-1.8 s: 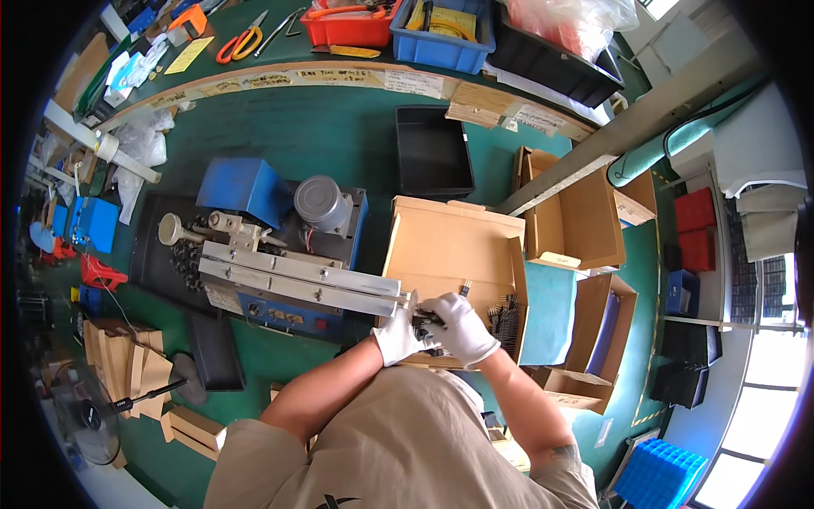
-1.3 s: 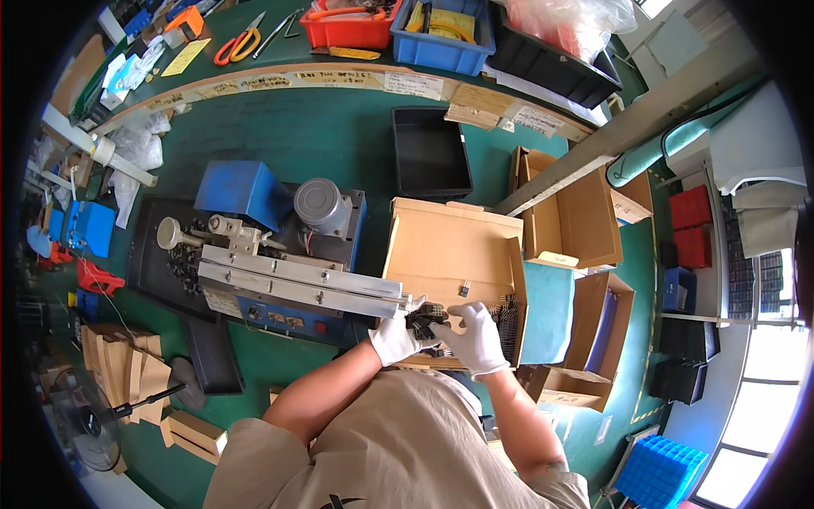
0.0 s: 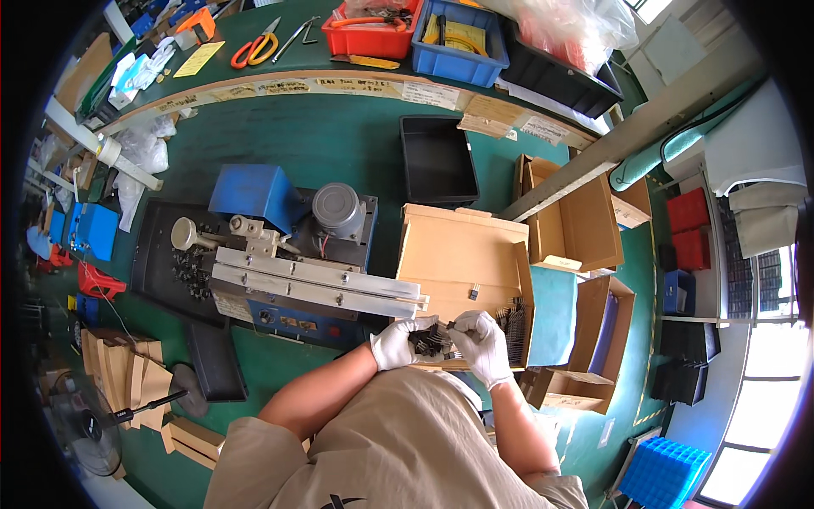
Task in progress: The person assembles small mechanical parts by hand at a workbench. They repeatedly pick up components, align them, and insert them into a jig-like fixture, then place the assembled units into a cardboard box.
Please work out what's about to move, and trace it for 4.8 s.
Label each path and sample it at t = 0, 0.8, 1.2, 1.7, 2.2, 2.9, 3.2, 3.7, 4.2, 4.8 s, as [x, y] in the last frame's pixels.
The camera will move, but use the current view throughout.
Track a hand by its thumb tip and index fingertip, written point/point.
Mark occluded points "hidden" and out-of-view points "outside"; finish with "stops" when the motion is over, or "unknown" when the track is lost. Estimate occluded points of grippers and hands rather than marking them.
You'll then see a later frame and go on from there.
bunch of small black components: [429, 341] [423, 342] [422, 344] [418, 348] [414, 350] [409, 348] [411, 347] [416, 346] stops
small black component with metal leads: [452, 327] [439, 301] [417, 298] hidden hidden hidden hidden hidden hidden hidden
small black component with metal leads: hidden hidden hidden [440, 332] [440, 316] [440, 290] [428, 299] hidden hidden [438, 302]
left hand: [427, 317]/[443, 325] [422, 317]/[437, 327] [421, 319]/[438, 326] [424, 325]/[440, 332] [416, 324]/[434, 333] [411, 326]/[427, 336] [413, 325]/[428, 335] [415, 323]/[433, 335] stops
right hand: [456, 336]/[460, 331] [453, 304]/[439, 275] [433, 305]/[416, 276] [422, 339]/[432, 329] [385, 303]/[392, 294] [437, 292]/[437, 288] [433, 300]/[430, 295] [449, 320]/[454, 284] [461, 314]/[456, 304] [446, 310]/[437, 284]

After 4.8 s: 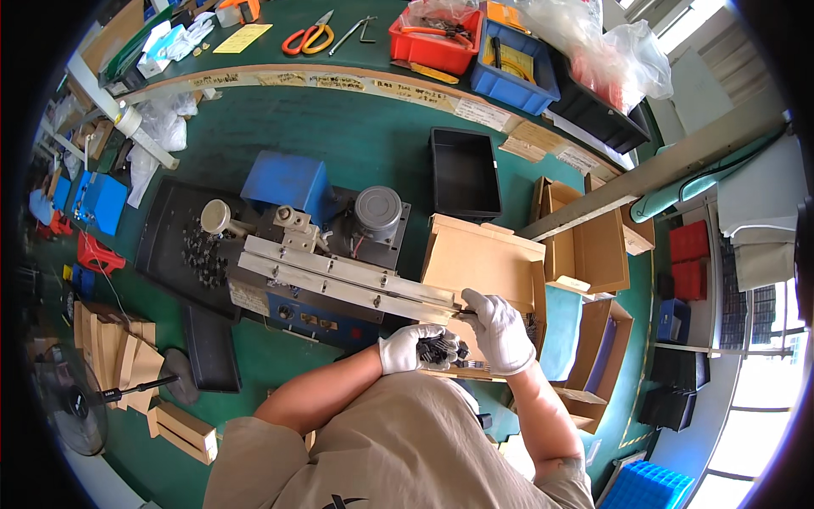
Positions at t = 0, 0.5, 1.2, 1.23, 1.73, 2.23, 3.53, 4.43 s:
small black component with metal leads: [492, 306] [492, 306] [492, 306] [492, 306] [492, 306] hidden [487, 300] [456, 312]
right hand: [472, 320]/[467, 294] [464, 323]/[470, 307] [460, 343]/[466, 336] [462, 343]/[468, 337] [458, 344]/[457, 338] [470, 322]/[464, 308] [486, 302]/[494, 302] [471, 320]/[460, 303]

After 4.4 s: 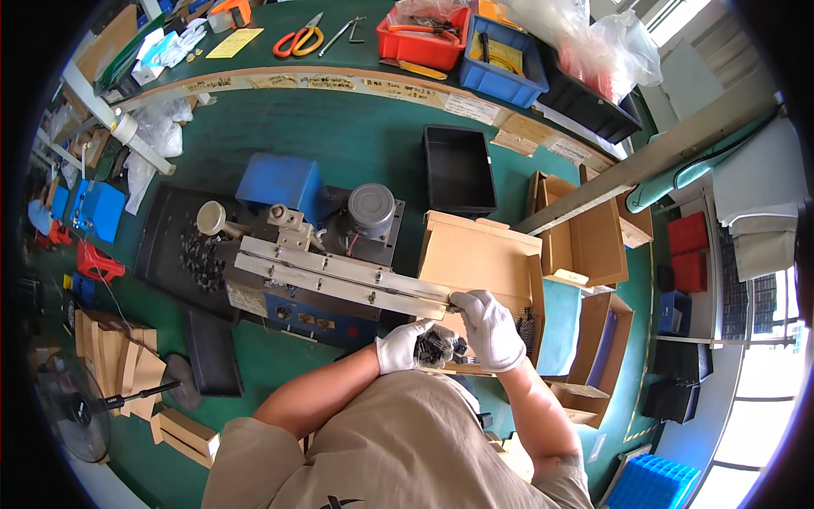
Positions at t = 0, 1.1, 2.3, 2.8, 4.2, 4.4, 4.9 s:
small black component with metal leads: hidden hidden hidden hidden [465, 337] [469, 312] [451, 305]
left hand: [429, 315]/[450, 334] [448, 334]/[459, 347] [433, 318]/[452, 340] [441, 328]/[456, 341] [450, 339]/[460, 351] [444, 329]/[457, 345] [436, 317]/[453, 339]
right hand: [467, 314]/[456, 298] [462, 342]/[461, 335] [457, 310]/[456, 295] [455, 339]/[455, 333] [468, 337]/[463, 326] [474, 315]/[475, 301] [456, 314]/[460, 294]

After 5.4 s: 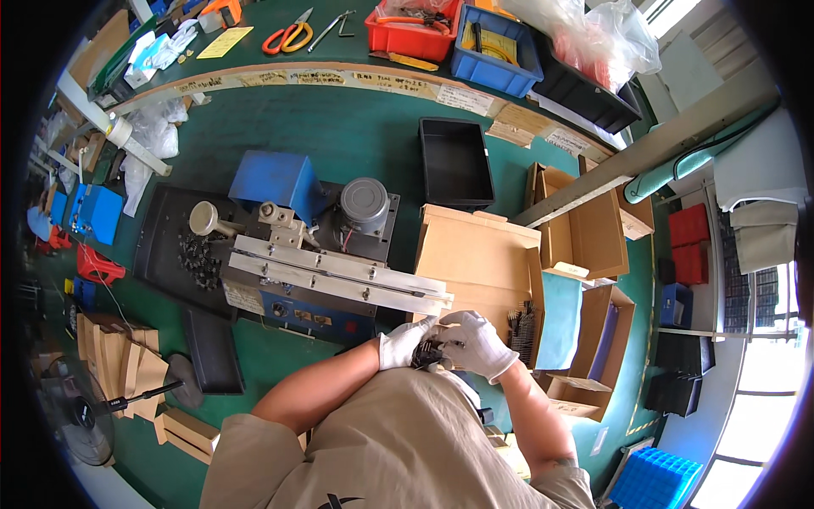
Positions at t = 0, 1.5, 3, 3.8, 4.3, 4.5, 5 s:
right hand: [446, 348]/[438, 334] [453, 304]/[442, 285] [462, 307]/[452, 294] [450, 346]/[441, 337] [468, 311]/[467, 300] [467, 304]/[465, 294] [457, 317]/[460, 297]

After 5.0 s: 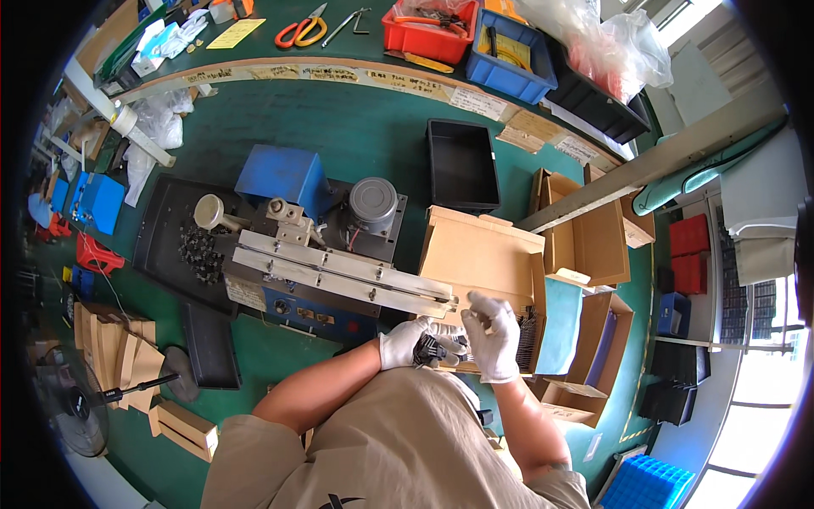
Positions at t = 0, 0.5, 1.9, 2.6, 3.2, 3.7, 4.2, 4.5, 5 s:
left hand: [433, 306]/[459, 337] [436, 315]/[453, 335] [446, 328]/[449, 348] [433, 314]/[448, 337] [427, 312]/[448, 334] [431, 308]/[457, 337] [435, 309]/[457, 338] [442, 317]/[459, 335] [439, 335]/[450, 332]
right hand: [460, 319]/[464, 300] [445, 353]/[445, 341] [458, 334]/[455, 333] [467, 311]/[454, 294] [448, 345]/[442, 330] [468, 308]/[471, 296] [450, 309]/[452, 292] [470, 314]/[473, 293] [424, 351]/[435, 337]

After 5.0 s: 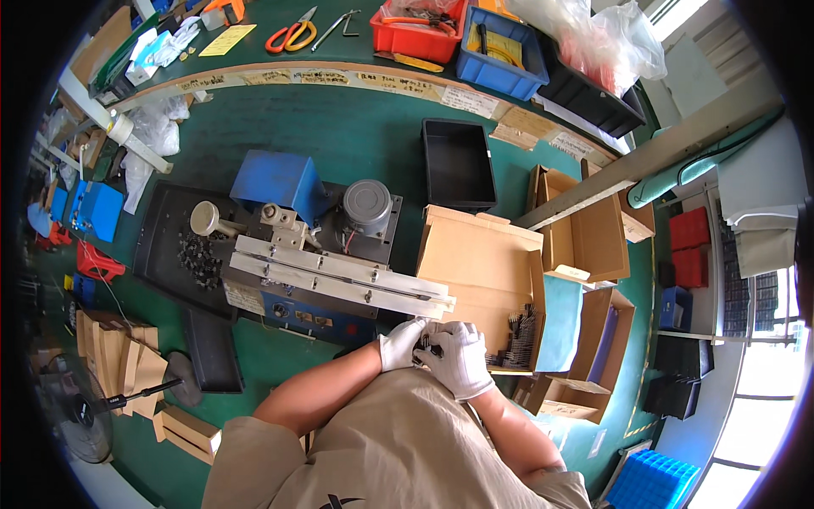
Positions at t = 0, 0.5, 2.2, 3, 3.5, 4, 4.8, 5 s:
small black component with metal leads: hidden hidden hidden [476, 307] [440, 300] hidden hidden hidden
left hand: [438, 335]/[449, 332] [435, 315]/[455, 337] [432, 314]/[451, 336] [437, 315]/[458, 337] [434, 314]/[455, 335] [434, 299]/[455, 315] [439, 316]/[458, 333] [429, 308]/[445, 314]
right hand: [423, 352]/[434, 338] [466, 326]/[464, 319] [447, 352]/[447, 339] [476, 311]/[471, 289] [464, 311]/[447, 290] [439, 364]/[434, 334] [484, 323]/[480, 309] [485, 317]/[484, 301]

